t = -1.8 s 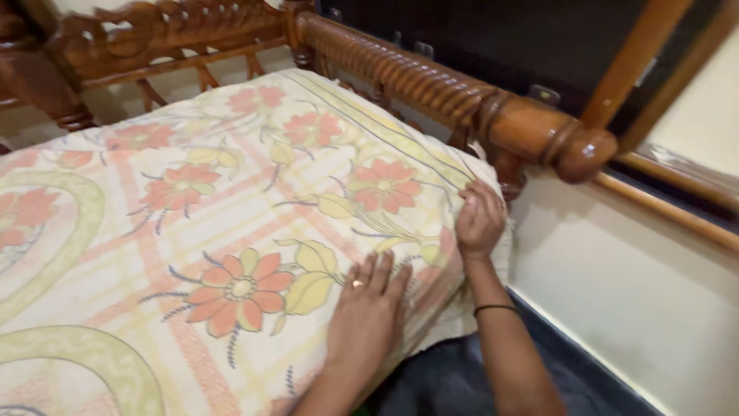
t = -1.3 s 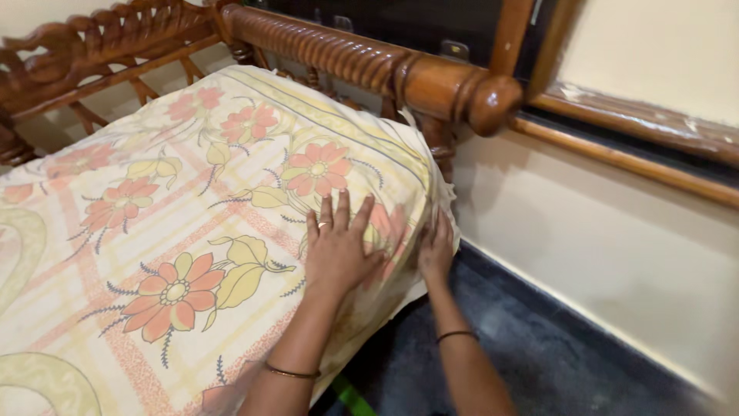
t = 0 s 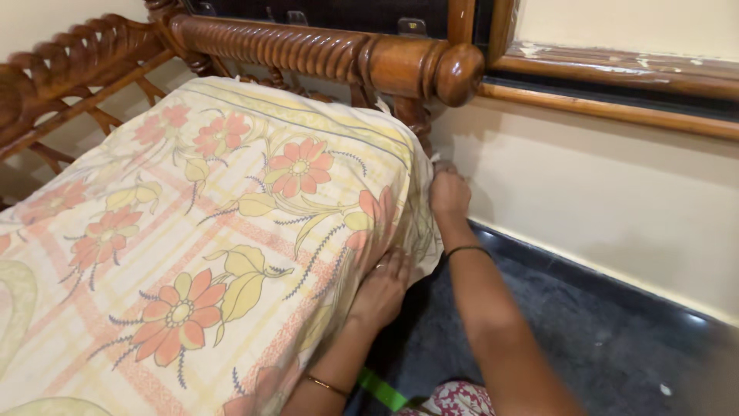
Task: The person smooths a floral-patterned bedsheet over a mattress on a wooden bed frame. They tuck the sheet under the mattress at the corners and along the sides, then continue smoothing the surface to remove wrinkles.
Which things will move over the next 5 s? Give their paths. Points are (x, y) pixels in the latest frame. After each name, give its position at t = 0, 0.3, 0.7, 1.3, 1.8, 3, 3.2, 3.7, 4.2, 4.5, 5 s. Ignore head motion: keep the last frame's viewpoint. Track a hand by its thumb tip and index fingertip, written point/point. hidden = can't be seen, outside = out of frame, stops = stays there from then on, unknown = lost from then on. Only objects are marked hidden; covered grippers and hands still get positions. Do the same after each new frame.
floral bedsheet: (208, 243) (199, 245) (209, 252) (218, 246) (223, 240) (215, 233) (211, 234) (187, 274) (175, 287) (167, 301) (164, 297)
left hand: (399, 286)/(405, 256) (396, 294)/(389, 261) (382, 276)/(379, 245) (400, 223)/(384, 207) (391, 230)/(384, 222) (399, 265)/(389, 234) (393, 289)/(386, 254) (392, 269)/(387, 243) (392, 317)/(378, 283) (385, 320)/(375, 284) (373, 294)/(363, 260)
right hand: (442, 177)/(438, 171) (417, 213)/(425, 195) (397, 242)/(404, 216) (383, 236)/(385, 217) (395, 226)/(392, 208) (391, 216)/(390, 200) (385, 210)/(383, 189) (395, 287)/(382, 263) (378, 265)/(375, 257) (370, 266)/(364, 243) (387, 290)/(368, 268)

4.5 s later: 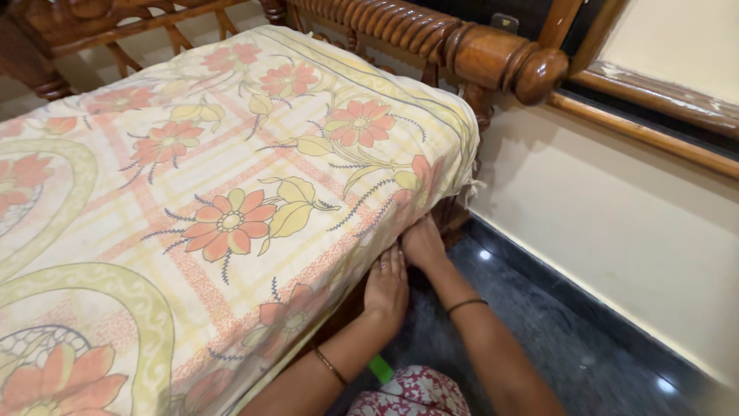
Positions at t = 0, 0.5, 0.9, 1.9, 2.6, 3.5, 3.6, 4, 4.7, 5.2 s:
floral bedsheet: (208, 208) (206, 204) (205, 212) (143, 253) (87, 272) (50, 352) (39, 356) (27, 359) outside outside
left hand: (401, 283)/(398, 248) (392, 258)/(391, 224) (395, 261)/(383, 229) (341, 291)/(312, 270) (321, 362)/(275, 318) outside/(209, 406) outside/(195, 412) (218, 388)/(202, 376) outside outside
right hand: (397, 231)/(397, 208) (410, 255)/(398, 230) (395, 234)/(392, 221) (388, 245)/(386, 212) (320, 291)/(304, 268) (259, 365)/(247, 341) (259, 365)/(250, 344) outside/(185, 401) outside outside

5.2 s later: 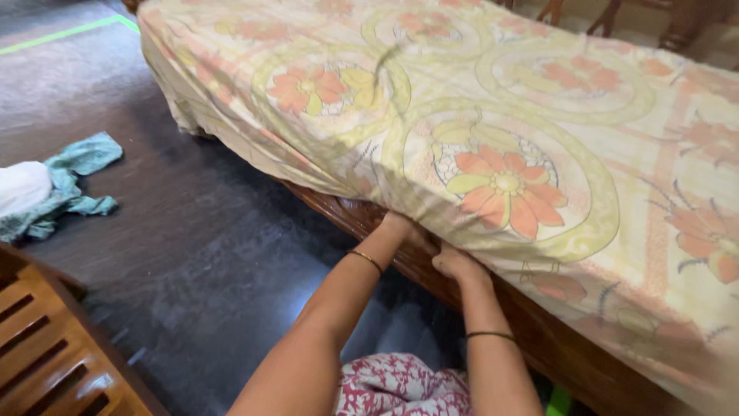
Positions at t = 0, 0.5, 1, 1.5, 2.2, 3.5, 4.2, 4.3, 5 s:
floral bedsheet: (473, 150) (446, 115) (380, 91) (377, 64) (365, 60) (365, 63) (364, 65) (357, 62) (342, 62)
left hand: (436, 254)/(443, 212) (412, 252)/(411, 219) (338, 199)/(336, 180) (368, 184)/(374, 180) (389, 189)/(395, 168) (289, 154)/(290, 152) (286, 146)/(280, 142) (278, 149)/(269, 130) (279, 135)/(281, 132)
right hand: (440, 259)/(444, 224) (432, 252)/(439, 212) (392, 253)/(396, 209) (366, 211)/(376, 188) (362, 201)/(369, 183) (335, 191)/(331, 179) (301, 164)/(304, 160) (302, 166)/(305, 160) (291, 150)/(291, 146)

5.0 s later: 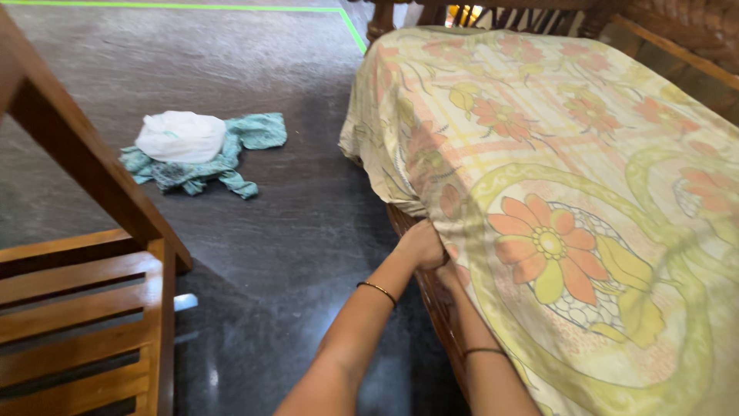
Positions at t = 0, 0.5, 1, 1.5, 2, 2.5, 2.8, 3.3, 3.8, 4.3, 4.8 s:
floral bedsheet: (566, 196) (555, 182) (536, 173) (539, 166) (528, 165) (541, 172) (535, 163) (566, 171) (563, 167) (524, 143) (507, 131)
left hand: (447, 250)/(450, 243) (428, 228)/(423, 227) (429, 219)/(434, 206) (421, 217)/(425, 198) (417, 196)/(426, 183) (390, 197)/(386, 192) (412, 194)/(402, 190) (426, 195)/(404, 183) (391, 190)/(368, 165) (388, 166)/(385, 148) (378, 157)/(378, 153)
right hand: (441, 249)/(443, 240) (431, 259)/(432, 247) (402, 225)/(405, 216) (403, 190)/(420, 181) (398, 183)/(408, 182) (402, 230)/(406, 223) (410, 248)/(415, 238) (413, 260)/(418, 247) (413, 254)/(420, 239) (395, 230)/(408, 215) (363, 187)/(375, 163)

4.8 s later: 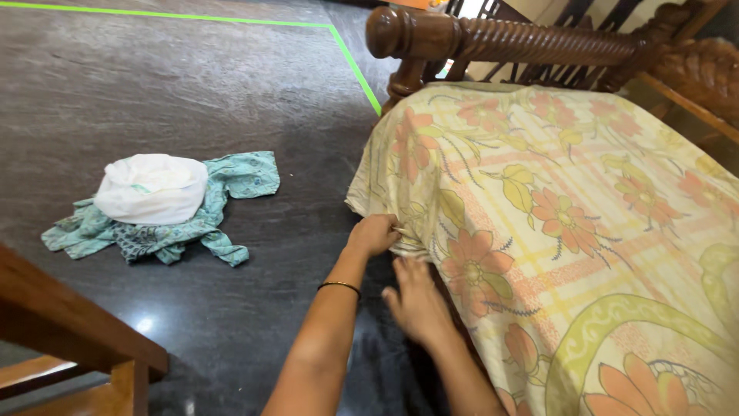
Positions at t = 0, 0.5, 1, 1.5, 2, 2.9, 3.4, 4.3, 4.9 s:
floral bedsheet: (572, 237) (550, 216) (553, 202) (524, 199) (546, 202) (530, 185) (547, 195) (543, 197) (549, 200)
left hand: (397, 235)/(397, 227) (403, 211)/(402, 204) (395, 217)/(408, 198) (389, 202)/(397, 192) (372, 226)/(336, 198) (392, 188)/(393, 180) (358, 197)/(331, 175) (389, 201)/(392, 190) (390, 207)/(388, 188)
right hand: (385, 291)/(400, 256) (390, 236)/(421, 214) (402, 223)/(416, 202) (387, 214)/(399, 187) (398, 223)/(413, 197) (382, 205)/(397, 177) (384, 207)/(398, 180) (390, 205)/(395, 177) (394, 204)/(395, 181)

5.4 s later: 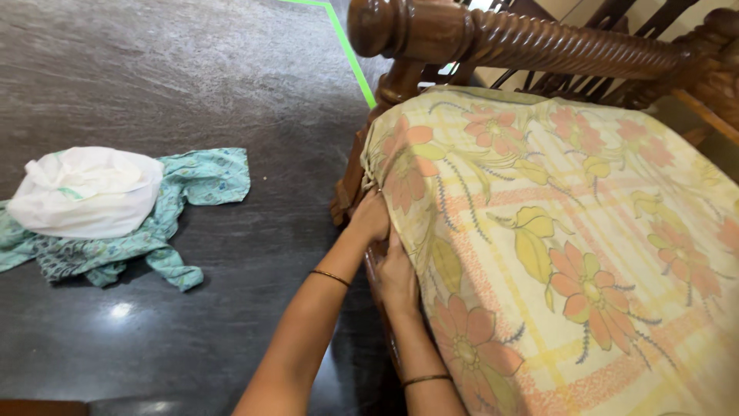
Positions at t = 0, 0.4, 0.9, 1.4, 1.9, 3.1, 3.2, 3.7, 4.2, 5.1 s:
floral bedsheet: (566, 254) (565, 249) (579, 268) (652, 362) outside outside outside outside outside outside
left hand: (400, 215)/(406, 198) (374, 195)/(371, 177) (386, 210)/(390, 196) (389, 300)/(387, 281) outside (585, 347)/(560, 288) (585, 348)/(559, 289) (588, 346)/(563, 289) (586, 344)/(563, 289) (599, 353)/(573, 297)
right hand: (375, 243)/(395, 214) (387, 246)/(392, 213) (375, 243)/(393, 218) (432, 356)/(409, 320) outside outside/(661, 407) outside outside/(644, 415) outside outside

